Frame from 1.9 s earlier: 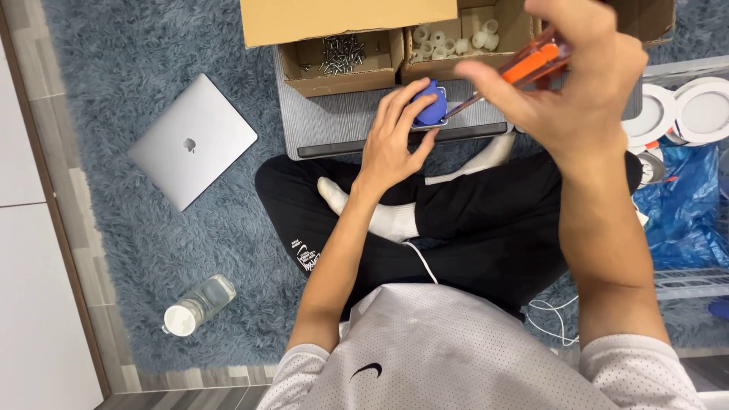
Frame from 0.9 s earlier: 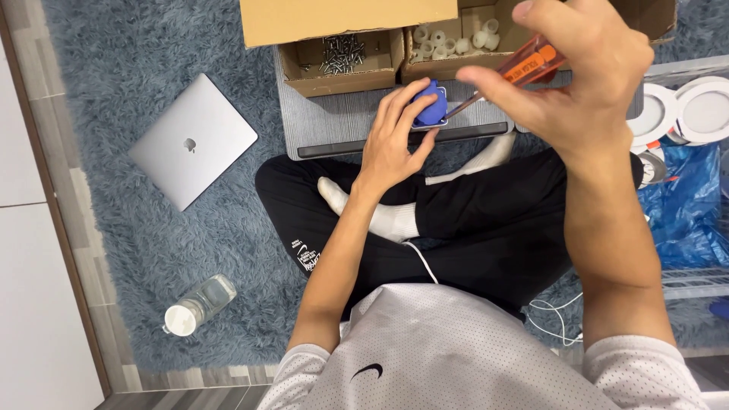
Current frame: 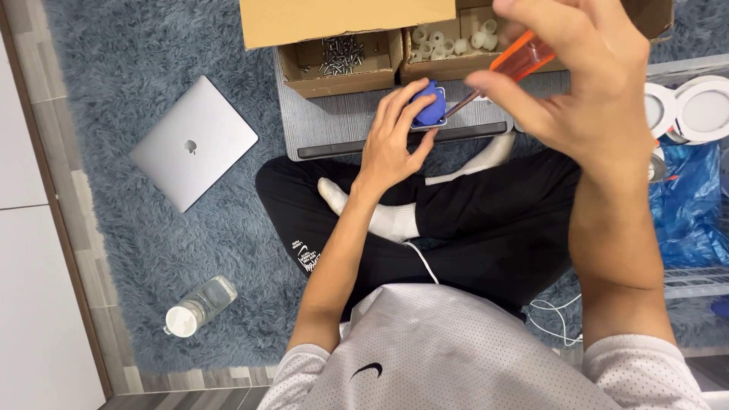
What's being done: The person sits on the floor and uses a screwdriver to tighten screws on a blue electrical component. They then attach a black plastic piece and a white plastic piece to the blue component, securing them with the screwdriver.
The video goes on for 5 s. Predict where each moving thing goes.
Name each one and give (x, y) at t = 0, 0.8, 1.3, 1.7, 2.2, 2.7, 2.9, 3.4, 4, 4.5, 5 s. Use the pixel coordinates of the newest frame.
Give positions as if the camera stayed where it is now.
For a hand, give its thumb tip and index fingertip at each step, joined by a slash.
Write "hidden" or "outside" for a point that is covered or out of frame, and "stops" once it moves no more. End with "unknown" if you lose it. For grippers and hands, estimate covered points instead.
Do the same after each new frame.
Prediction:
orange-handled screwdriver: (509, 66) (509, 64) (549, 48) (435, 43) (433, 44) (512, 104) (518, 111) (529, 116) (551, 97) (589, 81) (592, 70)
small metal screw: hidden hidden hidden hidden hidden (364, 108) (376, 115) (388, 124) (417, 131) (450, 134) (479, 117)
left hand: (434, 127)/(434, 96) (435, 127)/(434, 96) (433, 128)/(431, 98) (449, 125)/(421, 95) (438, 130)/(413, 105) (366, 120)/(357, 93) (374, 124)/(375, 109) (383, 128)/(387, 122) (406, 136)/(411, 134) (417, 115)/(422, 95) (449, 124)/(443, 95)
right hand: (466, 65)/(503, 6) (473, 49)/(520, 3) (589, 35)/(603, 3) (441, 51)/(468, 28) (437, 50)/(453, 27) (564, 104)/(603, 93) (570, 108)/(609, 98) (578, 115)/(618, 99) (594, 78)/(623, 68) (620, 65)/(701, 23) (623, 48)/outside

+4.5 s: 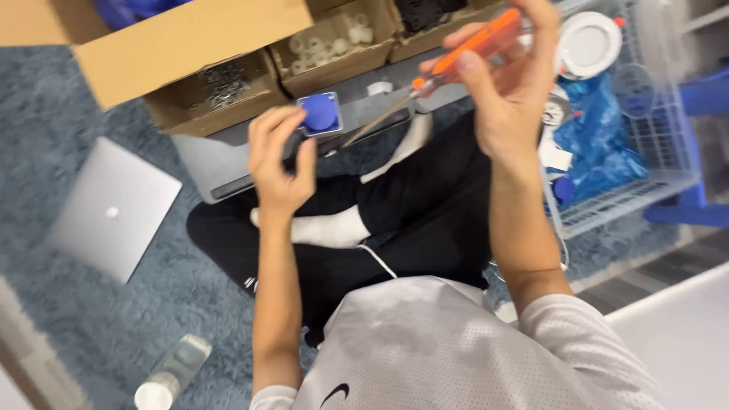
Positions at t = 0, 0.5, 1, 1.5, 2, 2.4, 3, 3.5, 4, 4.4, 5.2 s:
orange-handled screwdriver: (439, 73) (432, 65) (393, 69) (394, 78) (396, 88) (389, 72) (389, 78) (393, 68) (384, 78) (398, 77) (383, 82)
blue and white electrical socket: (320, 114) (337, 121) stops
small metal screw: (331, 153) (358, 127) stops
left hand: (307, 137)/(305, 117) (352, 132)/(333, 108) (352, 134)/(333, 108) stops
right hand: (460, 52)/(508, 2) (455, 38)/outside (410, 71)/(425, 32) unknown

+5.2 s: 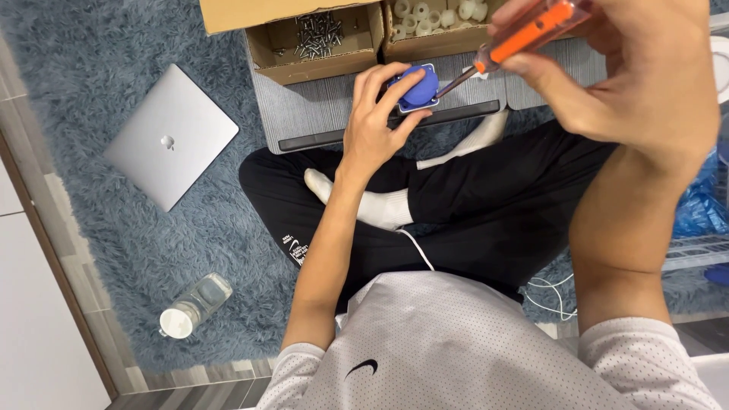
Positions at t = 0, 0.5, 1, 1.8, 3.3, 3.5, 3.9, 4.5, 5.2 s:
orange-handled screwdriver: (510, 44) (509, 35) (502, 37) (499, 49) (497, 51) (492, 52) (530, 52) (409, 17) (417, 15)
left hand: (431, 110)/(419, 73) (431, 110)/(419, 74) (429, 110)/(418, 74) (430, 107)/(421, 72) (431, 107)/(420, 70) (429, 107)/(420, 71) (428, 108)/(418, 71) (423, 107)/(416, 66) (430, 108)/(403, 66)
right hand: (499, 60)/(538, 30) (450, 38)/(540, 21) (480, 63)/(501, 32) (487, 64)/(491, 31) (481, 60)/outside (459, 72)/(519, 5) (510, 34)/outside (405, 27)/outside (414, 22)/outside

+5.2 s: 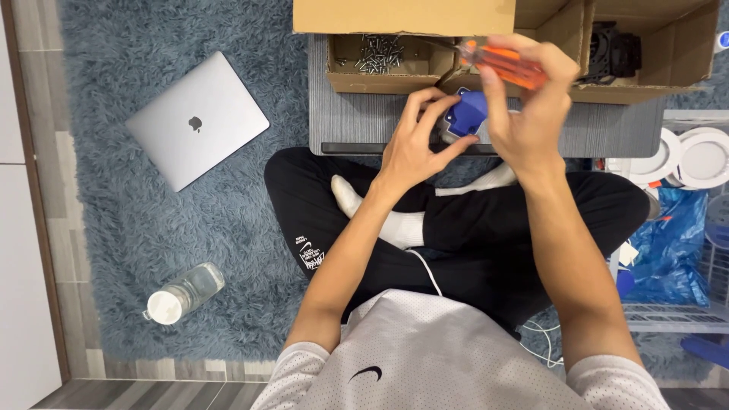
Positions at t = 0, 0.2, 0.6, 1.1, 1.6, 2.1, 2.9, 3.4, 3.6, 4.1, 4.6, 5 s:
orange-handled screwdriver: (496, 59) (529, 75) (566, 132) (580, 164) (583, 170) (597, 170) (633, 124) (600, 90) (590, 88) (588, 80) (595, 97) (579, 94)
small metal screw: hidden (421, 39) (416, 108) (441, 146) (449, 154) (458, 169) (493, 147) (489, 124) (492, 124) (491, 123) (502, 124) (493, 125)
left hand: (473, 141)/(456, 99) (459, 125)/(448, 93) (416, 121)/(415, 96) (434, 151)/(438, 141) (441, 160)/(444, 151) (449, 171)/(454, 168) (466, 142)/(479, 107) (476, 144)/(472, 107) stops
right hand: (488, 65)/(522, 47) (546, 84)/(597, 78) (614, 139)/(662, 133) (631, 170)/(672, 165) (633, 177)/(677, 168) (645, 170)/(685, 157) (680, 113)/outside (622, 76)/(718, 20) (609, 84)/(697, 14) (557, 63)/(664, 27) (602, 109)/(664, 39) (543, 88)/(619, 45)

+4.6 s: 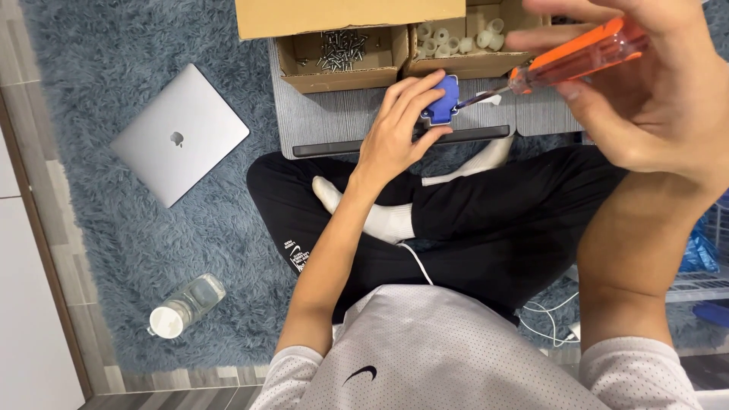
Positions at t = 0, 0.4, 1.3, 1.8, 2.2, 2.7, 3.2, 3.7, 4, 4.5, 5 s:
orange-handled screwdriver: (547, 68) (537, 66) (531, 71) (539, 72) (535, 68) (531, 66) (535, 66) (536, 60) (530, 65) (522, 73) (524, 67)
right hand: (560, 79)/outside (501, 64)/(571, 9) (522, 92)/(566, 3) (480, 82)/(581, 4) (540, 82)/(579, 8) (482, 55)/outside (534, 77)/(555, 6) (481, 58)/outside (489, 77)/outside (486, 74)/(536, 15) (513, 80)/(526, 6)

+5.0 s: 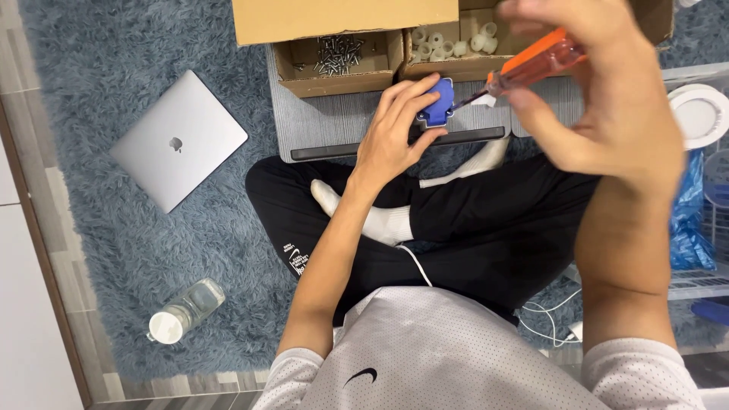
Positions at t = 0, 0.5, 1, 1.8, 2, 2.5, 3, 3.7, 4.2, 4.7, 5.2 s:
orange-handled screwdriver: (521, 71) (516, 68) (519, 71) (522, 65) (596, 79) (463, 153) (475, 156) hidden hidden hidden hidden
blue and white electrical socket: (437, 102) (438, 103) (439, 104) (438, 102) (434, 101) (434, 99) (434, 89) (463, 200) (455, 207) (457, 211) (457, 213)
left hand: (448, 130)/(438, 93) (449, 131)/(439, 94) (450, 131)/(440, 94) (449, 126)/(440, 92) (446, 125)/(437, 93) (412, 126)/(430, 94) (448, 110)/(424, 66) (459, 221)/(455, 175) (452, 246)/(441, 175) (451, 245)/(444, 181) (453, 243)/(450, 190)
right hand: (510, 83)/(522, 12) (489, 64)/(531, 14) (519, 84)/(540, 3) (506, 56)/(575, 2) (600, 64)/(702, 10) (465, 160)/(463, 144) (469, 165)/(471, 150) (504, 200)/(497, 176) (474, 229)/(478, 179) (464, 230)/(474, 182) (475, 221)/(470, 177)

